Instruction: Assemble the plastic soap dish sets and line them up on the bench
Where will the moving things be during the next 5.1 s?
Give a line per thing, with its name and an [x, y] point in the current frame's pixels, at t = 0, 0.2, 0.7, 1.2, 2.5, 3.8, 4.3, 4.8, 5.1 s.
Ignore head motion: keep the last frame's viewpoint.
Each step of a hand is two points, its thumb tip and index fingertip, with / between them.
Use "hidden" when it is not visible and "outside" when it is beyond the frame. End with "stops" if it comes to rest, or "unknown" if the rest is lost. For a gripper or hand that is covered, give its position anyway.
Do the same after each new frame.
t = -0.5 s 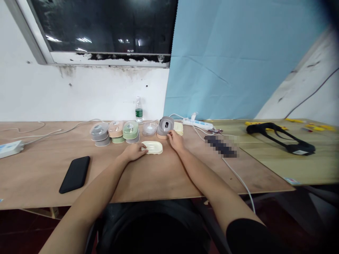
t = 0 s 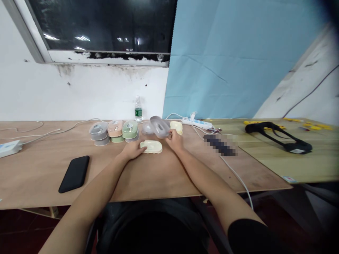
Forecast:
grey slotted soap dish tray: [159, 127] [150, 143] [152, 138] [154, 134] [150, 145] stops
left hand: [145, 147]/[144, 141] [142, 144]/[138, 129] [139, 141]/[141, 131] [142, 139]/[141, 128] [144, 143]/[141, 147] [143, 143]/[140, 144] [143, 143]/[140, 145] [144, 143]/[141, 146] [143, 143]/[140, 143]
right hand: [167, 137]/[168, 132] [162, 143]/[159, 139] [160, 142]/[159, 137] [161, 135]/[164, 127] [157, 141]/[160, 146] [157, 142]/[158, 143] [149, 132]/[149, 128] [150, 130]/[151, 130] [153, 130]/[156, 127]

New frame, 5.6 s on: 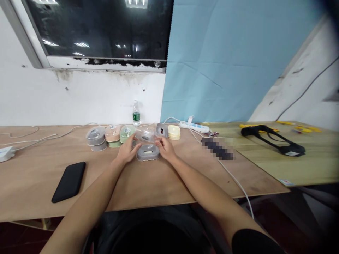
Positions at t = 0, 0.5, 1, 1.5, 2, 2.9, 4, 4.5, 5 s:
grey slotted soap dish tray: [148, 152] [148, 152] [148, 152] [149, 154] [148, 154] [120, 155] [110, 153] stops
clear soap dish lid: [146, 135] [148, 144] [148, 149] [149, 149] [148, 150] [120, 151] [110, 149] stops
left hand: [140, 144]/[135, 134] [141, 143]/[138, 136] [141, 145]/[141, 144] [144, 148]/[140, 145] [143, 147]/[139, 145] [139, 149]/[142, 146] [129, 146]/[132, 145] stops
right hand: [157, 141]/[156, 140] [158, 139]/[159, 147] [155, 144]/[156, 150] [156, 144]/[156, 149] [155, 144]/[156, 150] [181, 131]/[181, 129] [173, 140]/[176, 135] [175, 138]/[178, 137] [176, 139]/[180, 138]

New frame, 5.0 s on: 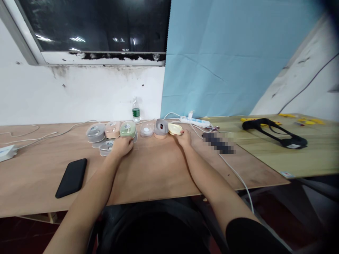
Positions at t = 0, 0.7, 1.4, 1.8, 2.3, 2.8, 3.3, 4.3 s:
cream soap dish base: [175, 128] [161, 127] [146, 154] [147, 154] [148, 153] [148, 153] [148, 153] hidden
grey slotted soap dish tray: [162, 126] [162, 126] [162, 126] [162, 126] [162, 127] [163, 125] [161, 121] [146, 152]
left hand: [132, 142]/[132, 141] [140, 140]/[138, 134] [147, 151]/[147, 148] [148, 153]/[148, 148] [150, 149]/[150, 140] [148, 148]/[149, 138] [146, 145]/[145, 134] [138, 147]/[136, 150]
right hand: [176, 135]/[180, 133] [167, 130]/[171, 130] [159, 138]/[160, 133] [162, 139]/[162, 133] [164, 135]/[166, 133] [164, 135]/[167, 133] [164, 132]/[168, 130] [153, 146]/[160, 153]

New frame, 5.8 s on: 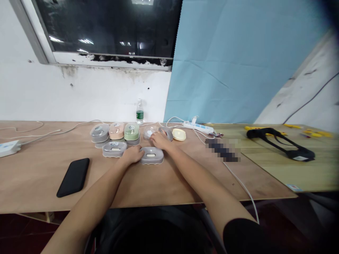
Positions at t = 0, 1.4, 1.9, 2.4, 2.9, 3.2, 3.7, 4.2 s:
clear soap dish lid: [150, 132] [154, 126] [156, 135] [152, 140] [152, 149] [153, 150] stops
left hand: [143, 150]/[141, 151] [145, 149]/[141, 152] [143, 138]/[142, 141] [144, 138]/[142, 136] [144, 144]/[143, 146] [144, 145]/[143, 147] [146, 145]/[145, 150] [146, 145]/[145, 150]
right hand: [152, 139]/[149, 140] [157, 134]/[157, 132] [165, 144]/[169, 141] [162, 142]/[163, 145] [159, 146]/[163, 154] [159, 146]/[165, 156] [160, 149]/[166, 155] [160, 152]/[168, 152]

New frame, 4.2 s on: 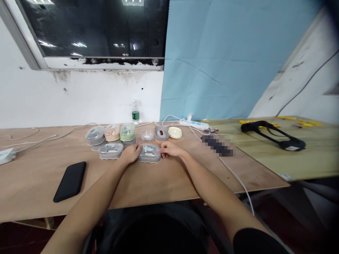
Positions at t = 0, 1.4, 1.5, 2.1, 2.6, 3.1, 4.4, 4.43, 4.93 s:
grey slotted soap dish tray: [150, 155] [149, 154] [149, 154] [149, 152] [149, 146] [126, 141] [113, 146] [113, 146] [116, 145]
clear soap dish lid: [150, 150] [149, 150] [149, 149] [149, 147] [149, 141] [128, 138] [113, 141] stops
left hand: [142, 145]/[142, 150] [143, 144]/[141, 149] [144, 144]/[141, 148] [144, 144]/[140, 144] [141, 140]/[139, 135] [98, 131]/[108, 129] [83, 131]/[97, 132] [83, 131]/[97, 132] [99, 129]/[104, 130]
right hand: [156, 151]/[164, 150] [156, 164]/[151, 142] [155, 164]/[151, 142] [155, 161]/[151, 140] [155, 157]/[154, 135] [130, 155]/[137, 132] [115, 156]/[124, 134] [115, 156]/[124, 134] [118, 155]/[125, 135]

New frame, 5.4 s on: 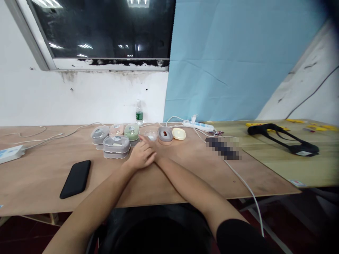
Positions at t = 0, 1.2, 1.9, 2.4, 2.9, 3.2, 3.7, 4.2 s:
cream soap dish base: [179, 133] [180, 133] [153, 138] [156, 159] [156, 155] stops
grey slotted soap dish tray: [165, 133] [165, 133] [165, 133] [165, 133] [166, 133] [166, 135] [161, 132] [157, 142]
left hand: [154, 154]/[154, 153] [153, 157]/[153, 155] [149, 147]/[142, 135] [151, 153]/[150, 147] [153, 160]/[153, 144] [151, 157]/[151, 143] [153, 159]/[149, 140] [147, 145]/[144, 136]
right hand: [140, 144]/[138, 137] [180, 139]/[181, 138] [160, 140]/[161, 142] [158, 153]/[167, 156] [167, 140]/[166, 134] [166, 142]/[164, 137] [164, 138]/[167, 136] [165, 136]/[162, 138]

